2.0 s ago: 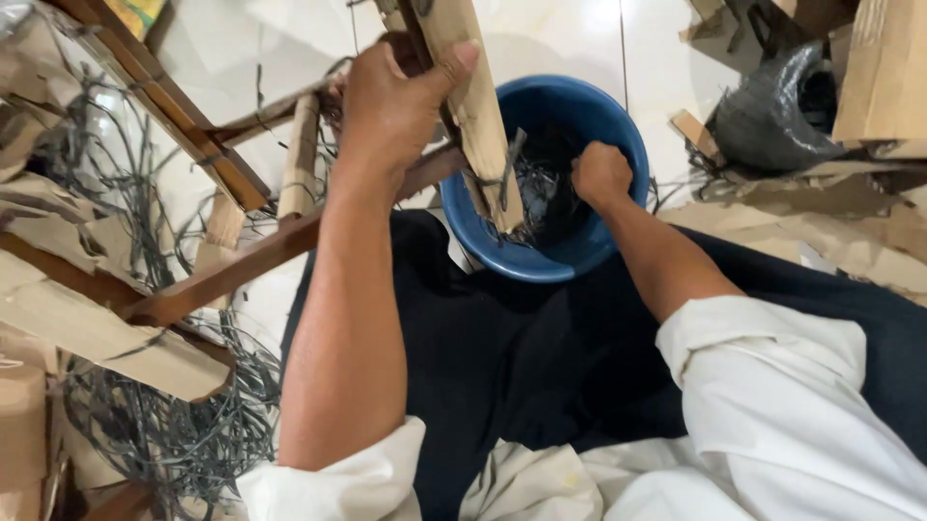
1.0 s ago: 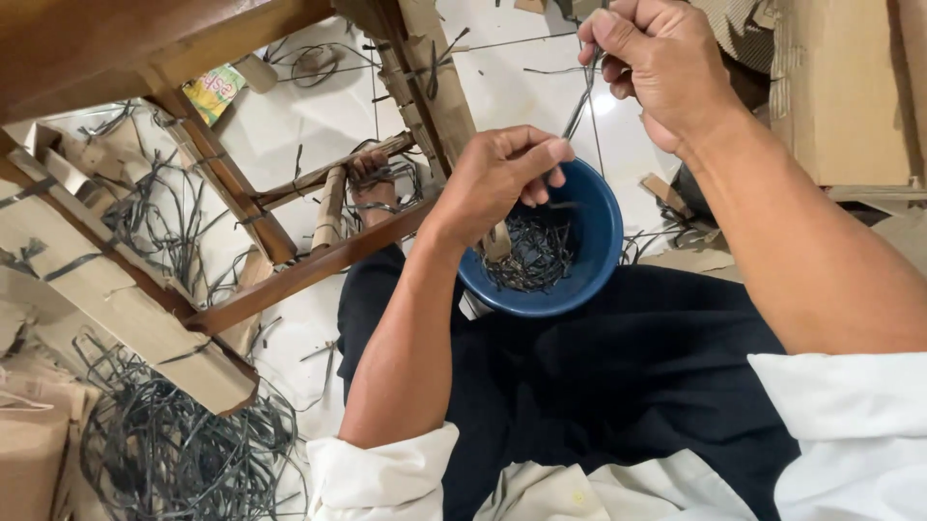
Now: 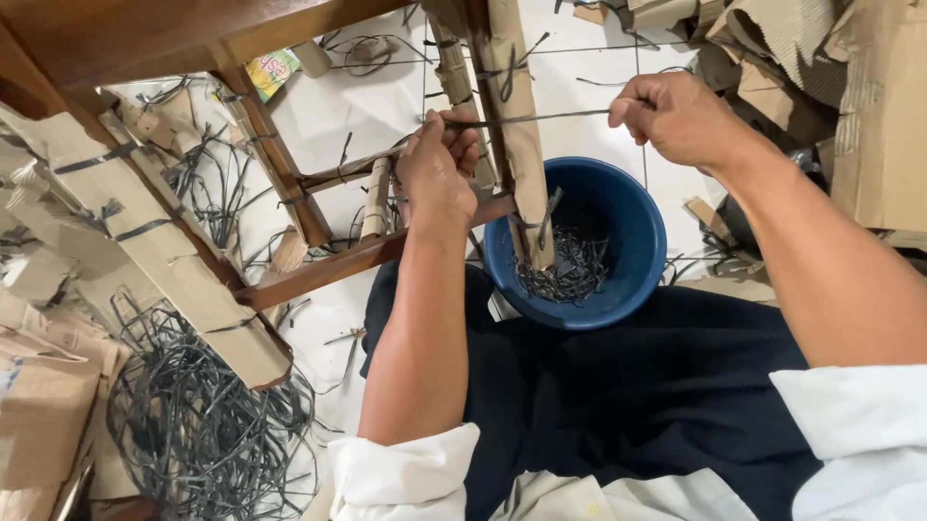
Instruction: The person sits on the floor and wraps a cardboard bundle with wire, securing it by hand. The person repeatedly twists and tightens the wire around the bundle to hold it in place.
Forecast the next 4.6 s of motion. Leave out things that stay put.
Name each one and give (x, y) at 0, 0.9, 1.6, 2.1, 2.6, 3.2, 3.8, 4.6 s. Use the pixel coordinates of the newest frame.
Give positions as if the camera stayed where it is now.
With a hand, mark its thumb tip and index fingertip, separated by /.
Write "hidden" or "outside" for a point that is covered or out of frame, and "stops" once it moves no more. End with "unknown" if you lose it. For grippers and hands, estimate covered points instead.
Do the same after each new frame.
black plastic tying strip: (547, 117) (519, 132) (514, 116) (514, 122) (522, 121) (518, 115) (507, 121) (503, 131)
left hand: (434, 116)/(451, 116) (473, 135)/(484, 146) (495, 118)/(495, 119) (520, 135)/(518, 121) (515, 135)/(519, 129) (512, 115)/(505, 119) (501, 95)/(500, 97) (487, 86)/(481, 102)
right hand: (619, 108)/(613, 129) (502, 120)/(494, 128) (561, 74)/(554, 80) (516, 106)/(505, 104) (527, 100)/(537, 118) (533, 113)/(525, 103) (519, 117)/(516, 118) (533, 128)/(516, 139)

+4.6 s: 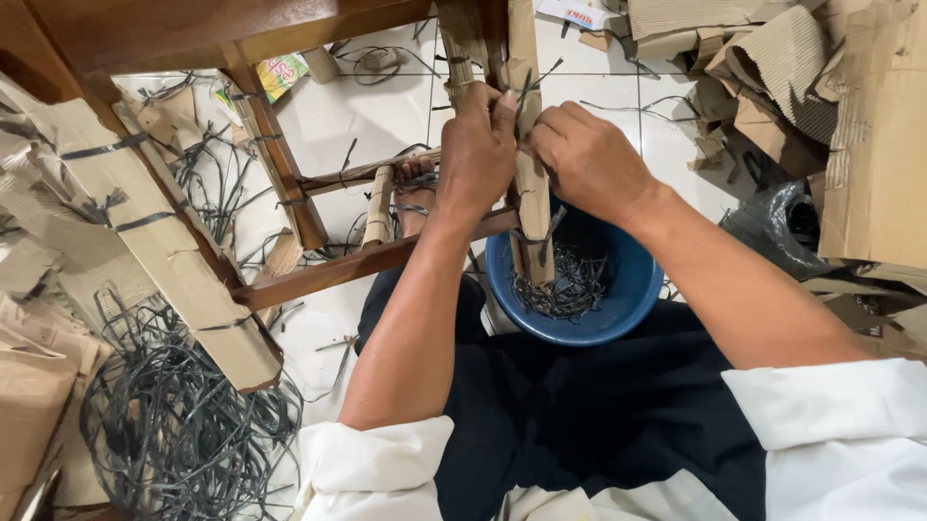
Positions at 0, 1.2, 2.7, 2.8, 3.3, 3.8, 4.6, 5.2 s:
left hand: (512, 97)/(504, 113) (499, 163)/(490, 179) (538, 140)/(541, 136) (540, 139)/(537, 144) (524, 132)/(525, 135) (522, 141)/(525, 132) (523, 134)/(517, 126) (524, 135)/(521, 115)
right hand: (553, 141)/(536, 151) (547, 126)/(559, 143) (545, 137)/(537, 98) (543, 136)/(534, 102) (546, 141)/(549, 157) (563, 146)/(550, 159) (554, 126)/(554, 140) (560, 131)/(556, 144)

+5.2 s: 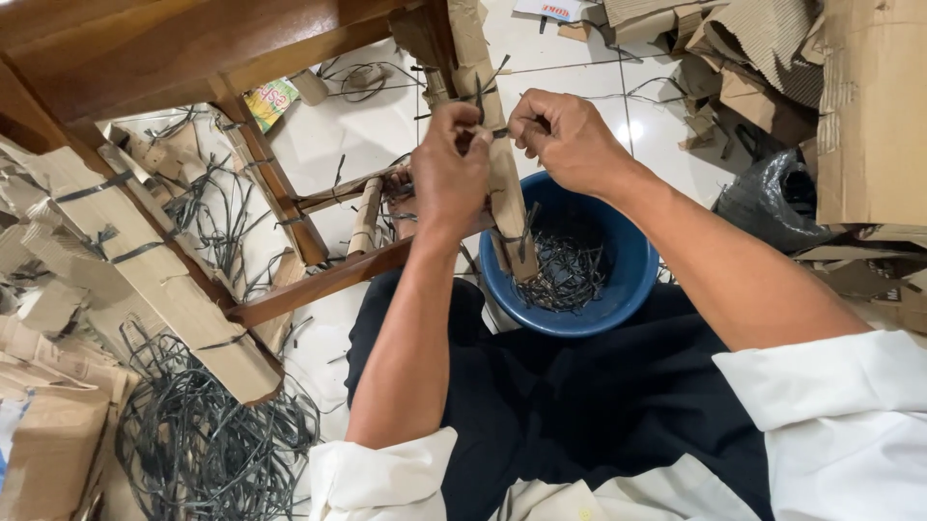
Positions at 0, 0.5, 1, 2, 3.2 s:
left hand: (487, 137)/(482, 118) (481, 144)/(459, 112) (474, 143)/(481, 115) (472, 136)/(479, 134) (453, 144)/(467, 139)
right hand: (521, 129)/(517, 142) (517, 147)/(511, 159) (509, 152)/(491, 151) (498, 123)/(475, 116) (515, 137)/(511, 132)

